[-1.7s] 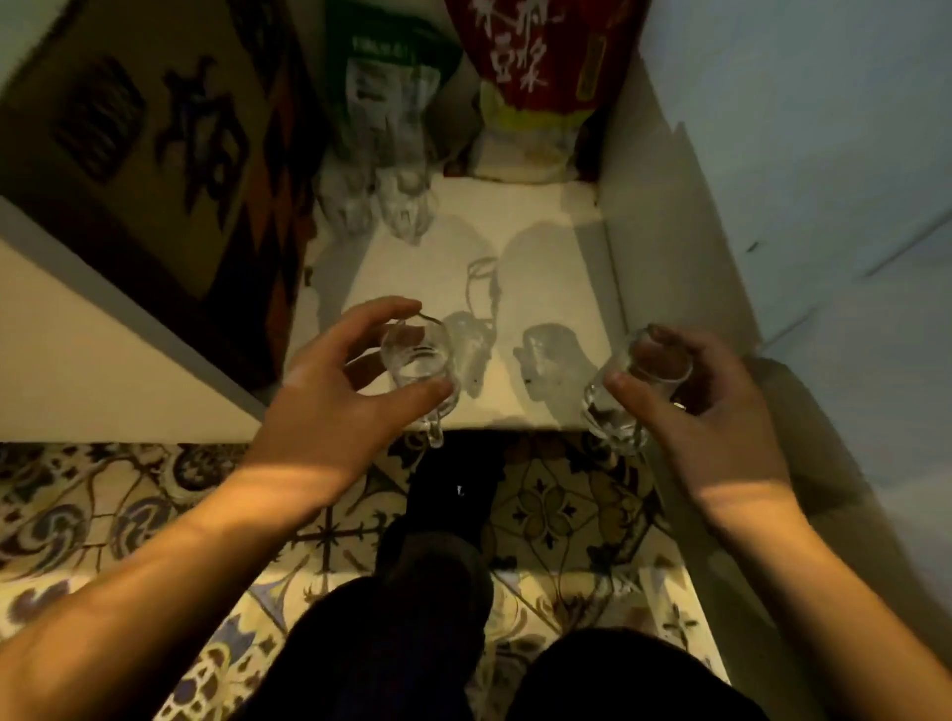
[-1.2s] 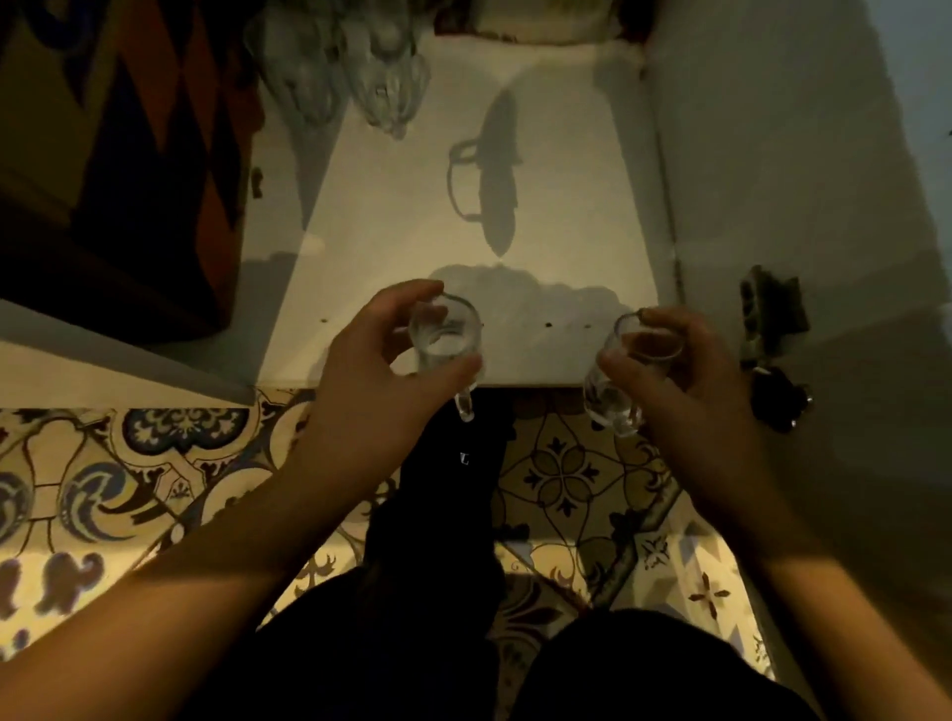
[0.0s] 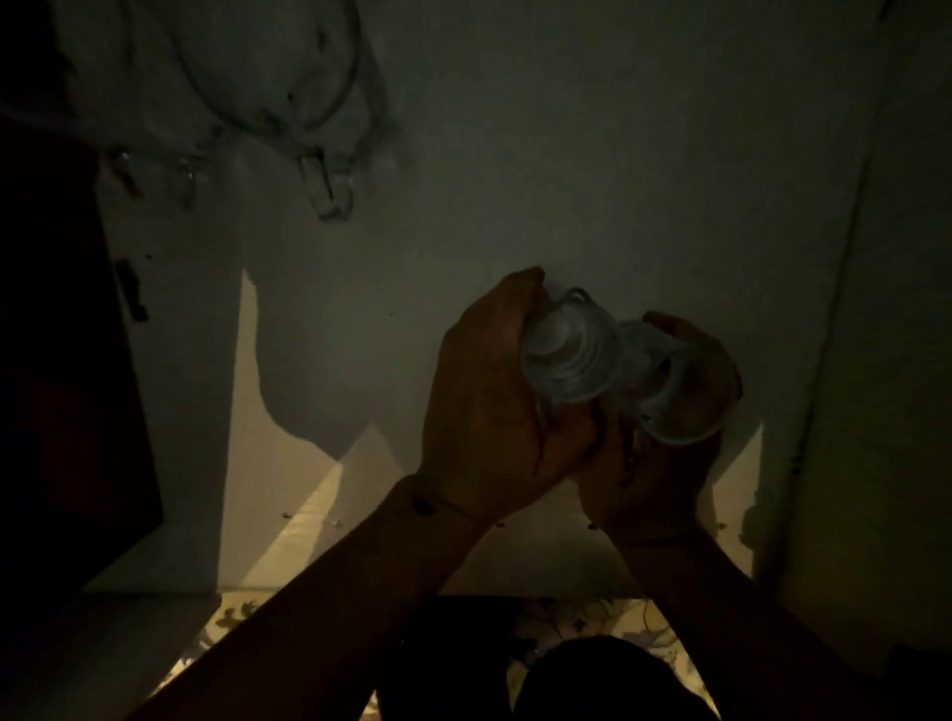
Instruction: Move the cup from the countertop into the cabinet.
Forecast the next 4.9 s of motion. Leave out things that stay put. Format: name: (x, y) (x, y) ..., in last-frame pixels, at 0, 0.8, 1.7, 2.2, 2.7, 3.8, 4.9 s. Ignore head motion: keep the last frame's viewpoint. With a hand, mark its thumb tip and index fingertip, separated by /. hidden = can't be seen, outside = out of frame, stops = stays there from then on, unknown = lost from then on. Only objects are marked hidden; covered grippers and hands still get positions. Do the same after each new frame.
small glass pitcher with handle: (568, 351) (540, 281) (577, 102) outside outside outside outside
small glass pitcher with handle: (686, 323) (669, 267) (767, 52) outside outside (730, 11) (730, 11)
left hand: (595, 355)/(535, 277) (576, 333)/(521, 239) unknown

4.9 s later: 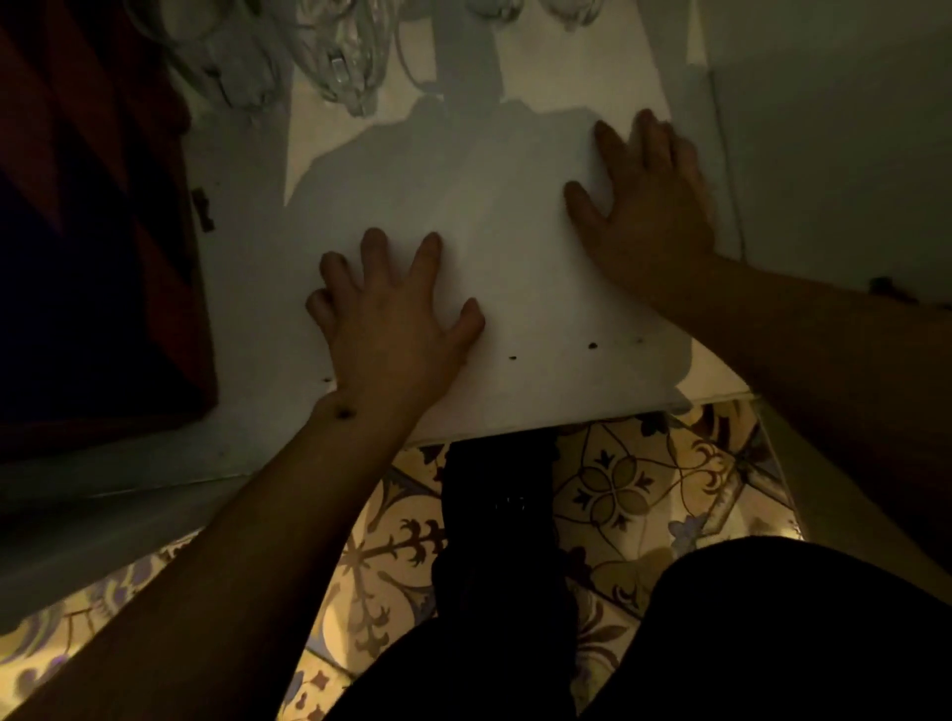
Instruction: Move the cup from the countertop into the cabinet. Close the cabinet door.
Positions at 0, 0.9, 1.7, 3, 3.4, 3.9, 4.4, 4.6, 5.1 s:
left hand: (473, 302)/(427, 239) (481, 401)/(446, 335) (437, 363)/(375, 165) unknown
right hand: (572, 182)/(612, 117) (589, 383)/(578, 278) (579, 380)/(591, 172) unknown

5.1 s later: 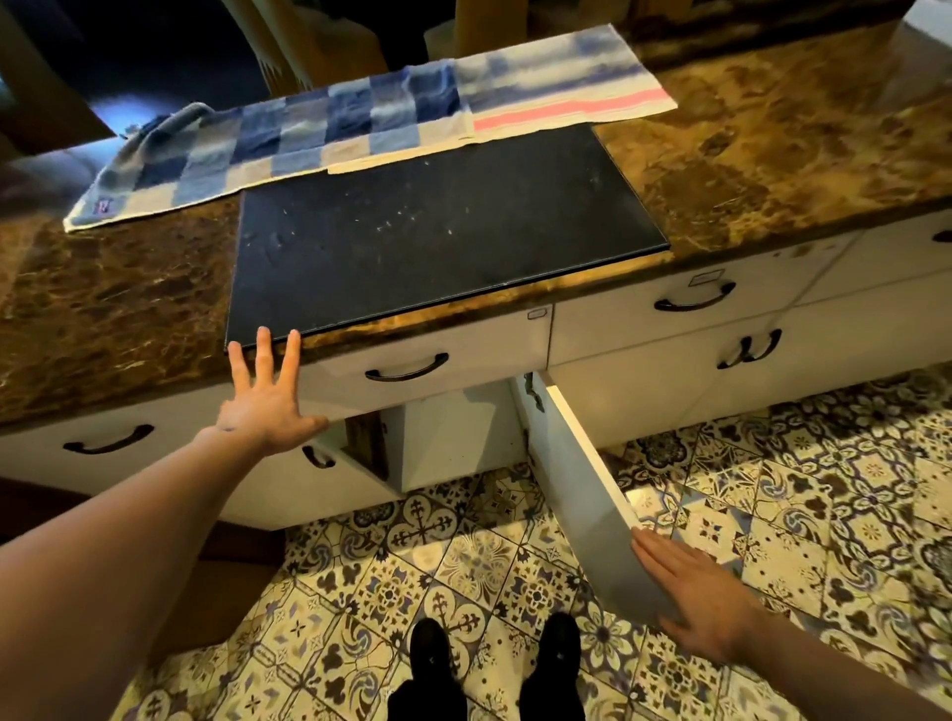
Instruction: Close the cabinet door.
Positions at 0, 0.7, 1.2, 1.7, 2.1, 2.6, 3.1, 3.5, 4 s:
white cabinet door: (588, 498) (576, 513) (523, 517) (471, 503) (430, 487) (420, 451) (416, 432) (418, 423) (423, 420)
left hand: (330, 422)/(294, 333) (329, 418)/(294, 334) (290, 410)/(273, 343) (273, 418)/(257, 353) (264, 413)/(262, 351) (219, 417)/(205, 352) (239, 428)/(202, 353) stops
right hand: (651, 610)/(634, 528) (671, 660)/(636, 586) (571, 640)/(536, 563) (488, 615)/(459, 546) (410, 570)/(400, 509) (393, 528)/(375, 471) (367, 485)/(361, 434) (363, 473)/(362, 428) (342, 503)/(318, 458)

